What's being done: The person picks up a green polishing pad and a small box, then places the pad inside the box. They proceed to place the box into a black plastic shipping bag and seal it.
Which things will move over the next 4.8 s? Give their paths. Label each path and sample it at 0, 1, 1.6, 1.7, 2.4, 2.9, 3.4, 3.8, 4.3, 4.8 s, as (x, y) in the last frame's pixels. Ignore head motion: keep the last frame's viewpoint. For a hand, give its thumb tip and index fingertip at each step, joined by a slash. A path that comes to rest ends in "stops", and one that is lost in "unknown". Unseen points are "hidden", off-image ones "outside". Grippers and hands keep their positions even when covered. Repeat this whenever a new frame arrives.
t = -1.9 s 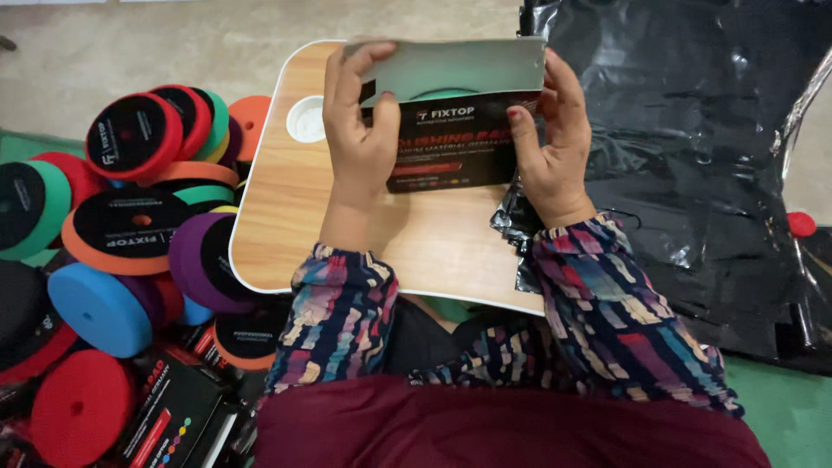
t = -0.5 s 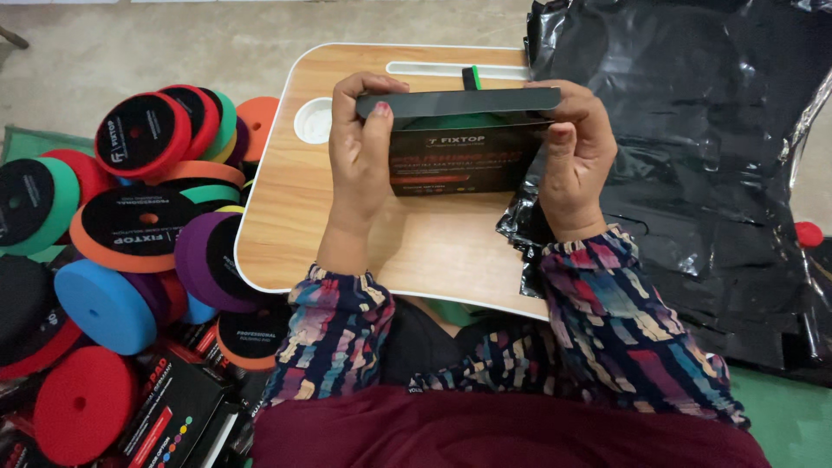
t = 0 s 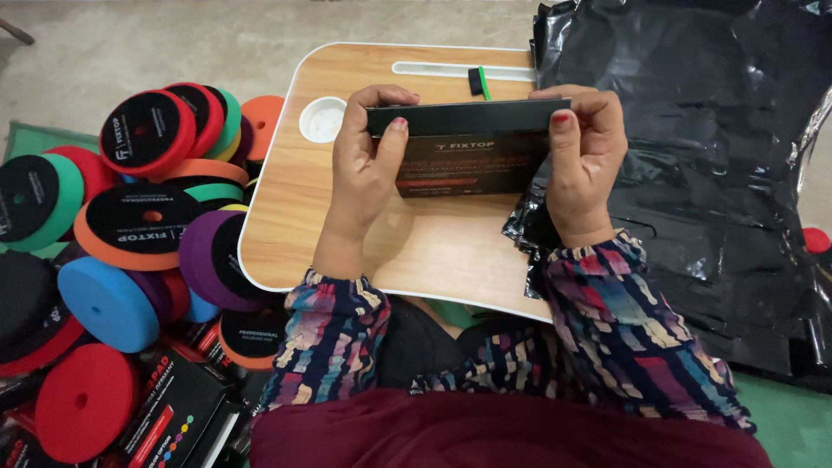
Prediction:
black FIXTOP polishing pad box: (468, 149) (470, 153) (468, 157) (468, 156) (468, 155) (469, 156) (469, 151) (440, 131) (427, 146) (438, 151)
left hand: (399, 119)/(403, 100) (399, 127)/(400, 122) (415, 152)/(402, 131) (414, 153)/(401, 131) (413, 150)/(402, 136) (413, 148)/(403, 139) (418, 148)/(403, 132) (387, 115)/(351, 76) (410, 134)/(393, 103) (421, 152)/(409, 118)
right hand: (564, 112)/(559, 113) (562, 117)/(559, 101) (565, 133)/(545, 123) (539, 148)/(541, 123) (531, 140)/(543, 127) (532, 140)/(538, 131) (531, 139)/(538, 120) (491, 150)/(531, 84) (458, 185)/(457, 154) (582, 188)/(593, 142)

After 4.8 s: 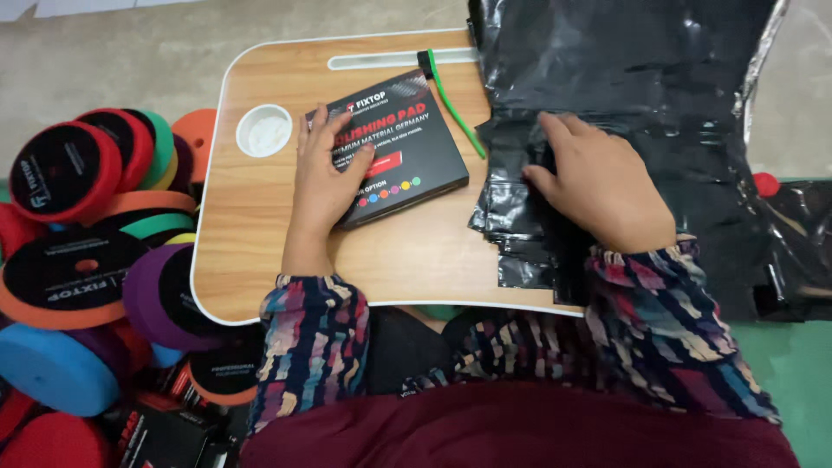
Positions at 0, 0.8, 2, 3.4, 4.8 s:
black FIXTOP polishing pad box: (387, 147) (399, 159) (331, 191) stops
black plastic bag with handle cutout: (611, 78) (605, 69) (505, 122) (435, 199) (359, 193)
left hand: (369, 151)/(351, 117) (399, 220)/(378, 176) (327, 37)/(317, 42) (335, 97)/(337, 101) (328, 113)/(314, 80)
right hand: (536, 167)/(541, 118) (636, 3)/outside outside (522, 50)/(523, 58) (470, 109)/(471, 113)

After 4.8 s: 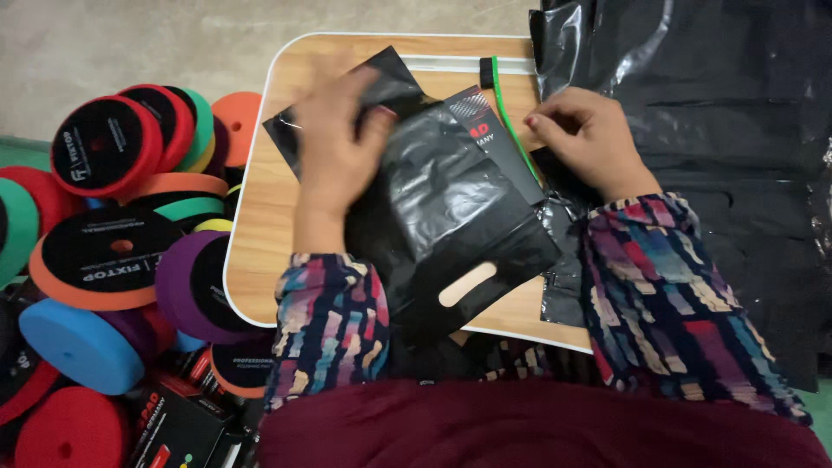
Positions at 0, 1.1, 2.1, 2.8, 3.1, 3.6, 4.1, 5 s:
black FIXTOP polishing pad box: (489, 137) (518, 75) (570, 58) (553, 56) (516, 86) (503, 101) (517, 90) (525, 167)
black plastic bag with handle cutout: (416, 202) (379, 170) (358, 163) (350, 134) (345, 129) (343, 129) (343, 130) (348, 122)
left hand: (385, 112)/(375, 76) (373, 126)/(345, 99) (413, 132)/(402, 96) (431, 164)/(427, 151) (417, 158)/(416, 146) (406, 151)/(410, 150) (416, 160)/(411, 156) (398, 172)/(417, 118)
right hand: (531, 120)/(531, 124) (591, 87)/(605, 43) (632, 81)/(635, 45) (627, 83)/(622, 37) (599, 91)/(588, 64) (587, 110)/(569, 61) (610, 87)/(604, 56) (581, 91)/(568, 72)

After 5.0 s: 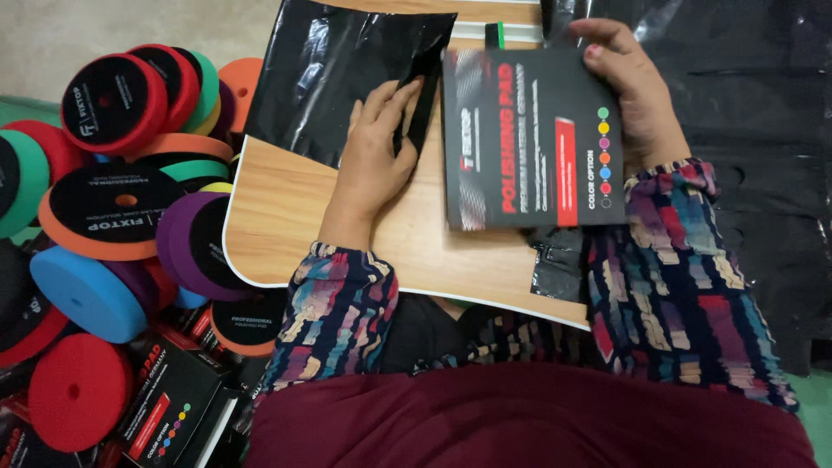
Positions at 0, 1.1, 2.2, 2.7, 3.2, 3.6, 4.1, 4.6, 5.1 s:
black FIXTOP polishing pad box: (530, 138) (505, 149) (503, 123) (506, 116) (509, 126) (500, 120) (497, 122) (501, 131) (504, 137)
black plastic bag with handle cutout: (348, 83) (366, 68) (369, 69) (371, 68) (361, 109) (356, 97) (356, 101) (349, 112) (348, 124)
left hand: (399, 139)/(420, 82) (405, 152)/(429, 89) (395, 155)/(427, 97) (410, 160)/(453, 111) (432, 184)/(469, 135) (434, 187)/(417, 162) (425, 174)/(409, 169) (422, 148)/(413, 156) (469, 94)/(439, 82)
right hand: (592, 56)/(581, 35) (560, 71)/(549, 58) (579, 49)/(572, 50) (582, 50)/(578, 48) (576, 56)/(571, 59) (579, 52)/(576, 55) (567, 58)/(576, 60) (559, 64)/(573, 67) (554, 70)/(567, 72)

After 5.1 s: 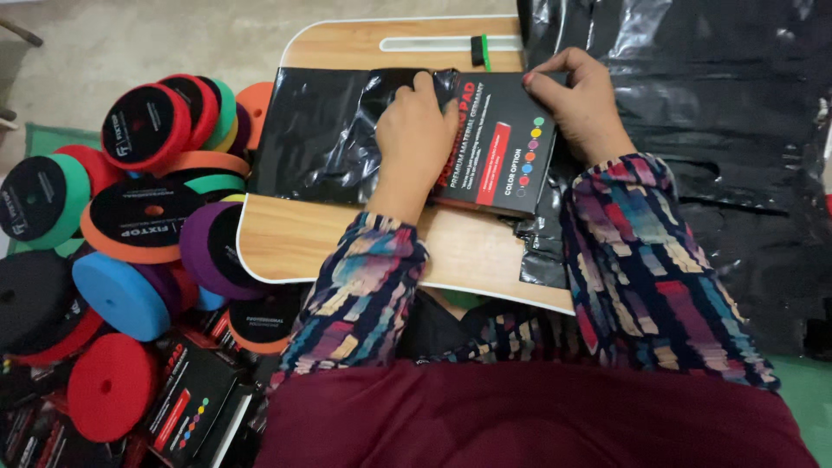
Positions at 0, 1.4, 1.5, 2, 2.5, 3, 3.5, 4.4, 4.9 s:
black FIXTOP polishing pad box: (486, 140) (469, 168) (473, 171) (474, 196) (476, 201) (476, 190) (456, 158) stops
black plastic bag with handle cutout: (346, 135) (351, 122) (355, 121) (344, 131) (343, 134) (365, 119) (379, 97) (378, 100) (369, 102)
left hand: (455, 103)/(427, 94) (448, 108)/(448, 98) (457, 115)/(455, 105) (465, 133)/(458, 130) (466, 140)/(460, 141) (460, 155)/(452, 151) (401, 205)/(362, 184) (382, 200)/(380, 200) (387, 201)/(380, 207)
right hand: (527, 78)/(540, 79) (497, 122)/(511, 108) (497, 124)/(504, 100) (490, 154)/(470, 106) (490, 157)/(475, 129) (493, 149)/(474, 111) (501, 118)/(494, 85) (504, 111)/(492, 83) (500, 111)/(493, 87)

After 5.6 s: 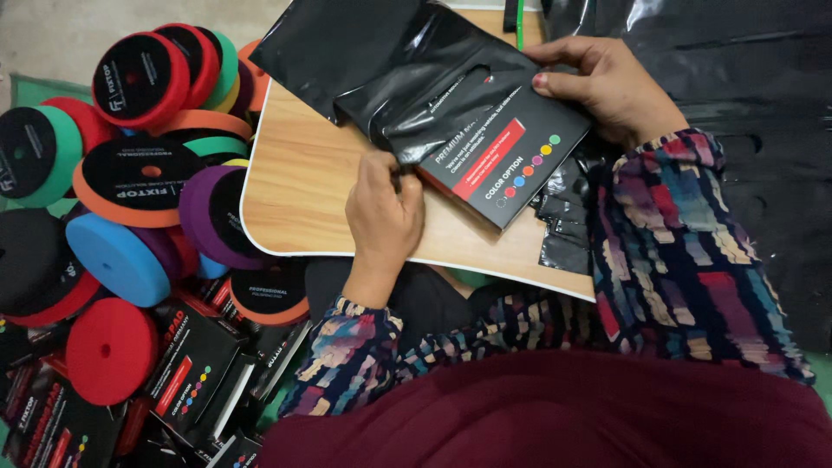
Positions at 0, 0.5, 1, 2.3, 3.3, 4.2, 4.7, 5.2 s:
black FIXTOP polishing pad box: (489, 133) (492, 134) (483, 125) (485, 126) (474, 117) (427, 126) (425, 120) (426, 115)
black plastic bag with handle cutout: (383, 68) (384, 73) (386, 68) (383, 88) (382, 78) (383, 59) stops
left hand: (404, 177)/(395, 169) (411, 181)/(406, 180) (405, 176)/(387, 163) (549, 171)/(511, 91) (508, 164)/(477, 97) (437, 206)/(383, 134) (428, 206)/(376, 130) (426, 195)/(378, 126)
right hand: (537, 83)/(526, 55) (535, 83)/(525, 56) (534, 73)/(533, 53) (537, 94)/(525, 54) (531, 146)/(500, 65) (510, 169)/(480, 84) (497, 162)/(478, 83) (490, 166)/(473, 79)

